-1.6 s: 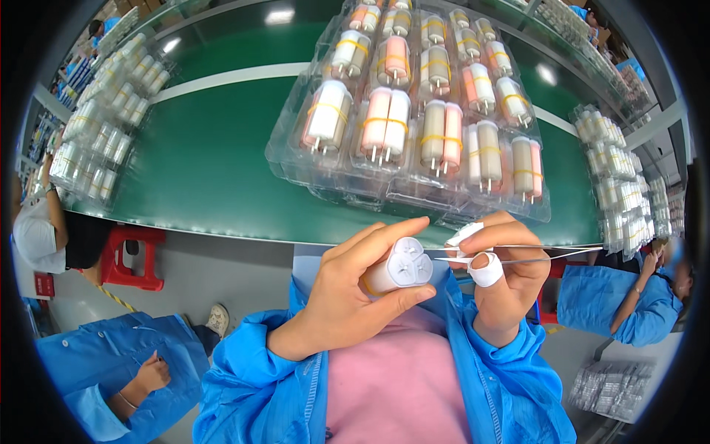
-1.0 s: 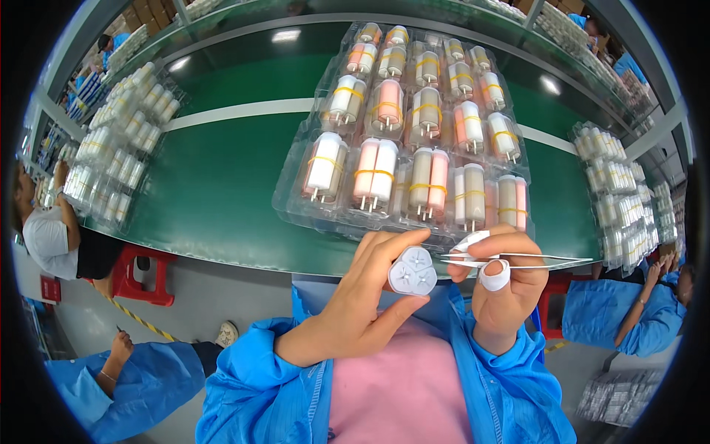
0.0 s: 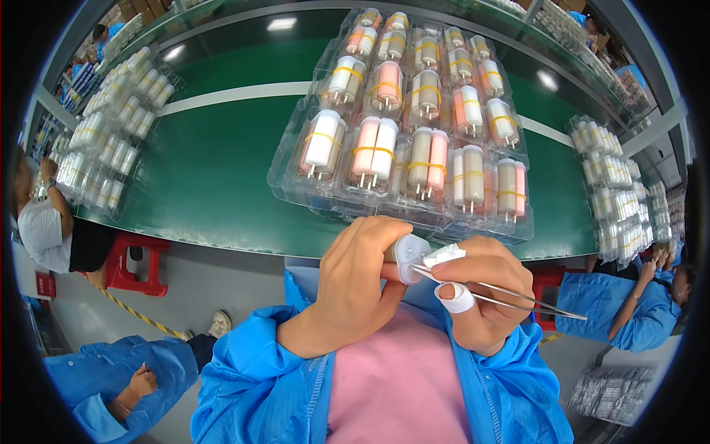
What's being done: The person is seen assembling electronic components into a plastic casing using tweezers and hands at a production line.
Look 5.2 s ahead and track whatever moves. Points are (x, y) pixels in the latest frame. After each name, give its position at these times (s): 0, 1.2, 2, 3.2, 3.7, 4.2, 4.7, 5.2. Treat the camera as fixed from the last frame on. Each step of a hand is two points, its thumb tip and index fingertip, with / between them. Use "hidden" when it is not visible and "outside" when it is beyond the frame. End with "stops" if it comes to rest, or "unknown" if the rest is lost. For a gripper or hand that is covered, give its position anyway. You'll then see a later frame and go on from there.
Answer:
metal tweezers: (497, 294) (491, 311) (495, 280) (492, 283) (490, 290) (491, 274) (491, 286) (503, 263)
left hand: (406, 271)/(404, 227) (404, 275)/(401, 228) (408, 268)/(402, 229) (407, 277)/(402, 232) (406, 270)/(398, 233) (414, 278)/(403, 236) (406, 276)/(405, 239) (418, 280)/(406, 236)
right hand: (425, 288)/(437, 266) (417, 298)/(432, 276) (430, 284)/(433, 269) (425, 285)/(430, 272) (415, 287)/(418, 275) (429, 283)/(429, 269) (421, 285)/(423, 274) (443, 273)/(444, 257)

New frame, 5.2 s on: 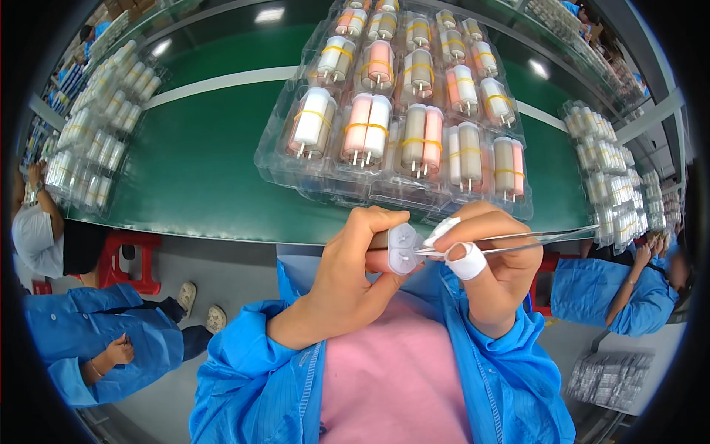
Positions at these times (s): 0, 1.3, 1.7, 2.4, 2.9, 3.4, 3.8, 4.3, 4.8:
metal tweezers: (505, 242) (594, 212) (527, 195) (519, 199) (525, 198) (572, 210) (542, 244) (447, 254) (445, 247)
rubber-banded bundle of three plastic casings: (396, 249) (355, 232) outside hidden hidden (420, 11) stops
rubber-banded bundle of three plastic casings: (446, 19) (446, 19) (446, 19) (446, 19) (452, 17) (312, 19) (359, 248) stops
left hand: (414, 263)/(401, 217) (379, 252)/(384, 190) outside (441, 21)/(427, 5) (453, 19)/(452, 3) (346, 4)/outside (375, 269)/(374, 209) (374, 260)/(374, 208) (377, 262)/(376, 207)
right hand: (441, 254)/(442, 237) (560, 209)/(567, 190) (514, 183)/(513, 177) (502, 191)/(501, 184) (510, 189)/(508, 184) (563, 201)/(560, 196) (514, 250)/(512, 231) (381, 267)/(384, 242) (386, 259)/(386, 239)

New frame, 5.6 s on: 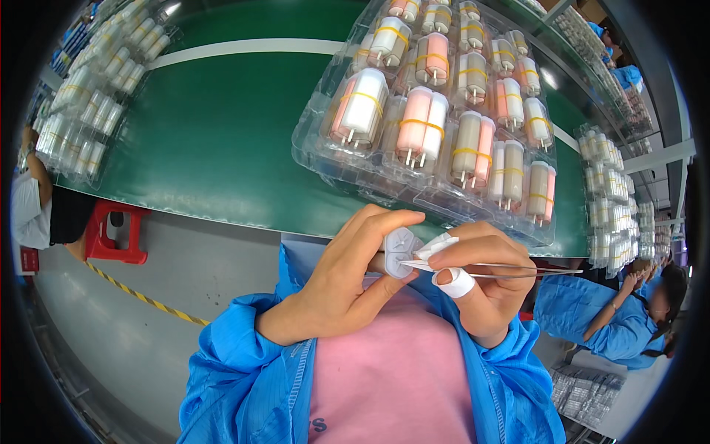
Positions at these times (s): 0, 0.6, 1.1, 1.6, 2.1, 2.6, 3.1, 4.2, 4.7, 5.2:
metal tweezers: (490, 270) (492, 275) (492, 280) (492, 280) (491, 276) (493, 283) (506, 283) (494, 312) (501, 283) (504, 286)
rubber-banded bundle of three plastic casings: (397, 254) (398, 257) (398, 260) (396, 259) (396, 259) (399, 260) (394, 258) (402, 265) (402, 279) (403, 278)
left hand: (410, 274)/(420, 217) (410, 279)/(423, 218) (410, 281)/(422, 222) (411, 283)/(423, 221) (413, 282)/(423, 220) (405, 277)/(428, 220) (408, 282)/(419, 211) (398, 282)/(422, 217) (413, 304)/(433, 222) (413, 301)/(433, 222)
right hand: (430, 274)/(433, 257) (429, 280)/(436, 262) (430, 282)/(435, 268) (432, 283)/(437, 268) (431, 282)/(435, 264) (427, 283)/(429, 270) (438, 289)/(446, 268) (421, 295)/(426, 276) (436, 287)/(441, 266) (437, 282)/(442, 267)

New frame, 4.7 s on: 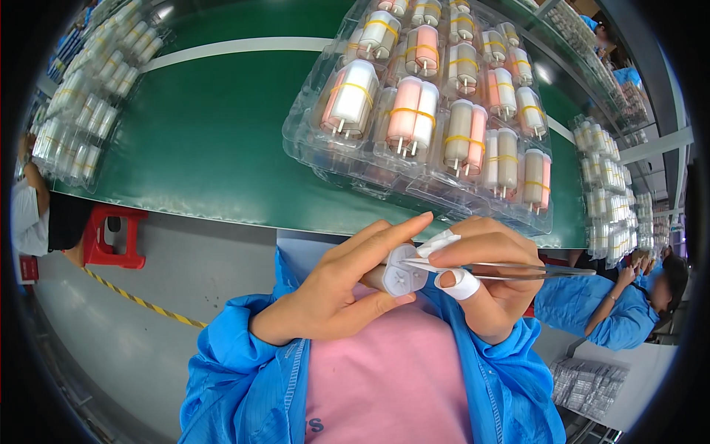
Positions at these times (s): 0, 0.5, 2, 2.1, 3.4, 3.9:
left hand: (410, 297)/(427, 212) (410, 294)/(427, 211) (410, 293)/(428, 213) (410, 293)/(429, 213) (407, 292)/(427, 211) (399, 282)/(420, 209)

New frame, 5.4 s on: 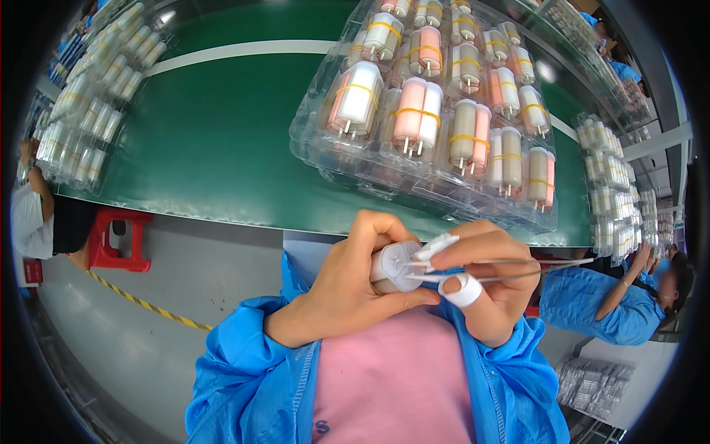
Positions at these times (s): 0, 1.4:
left hand: (429, 298)/(412, 231) (411, 276)/(419, 224)

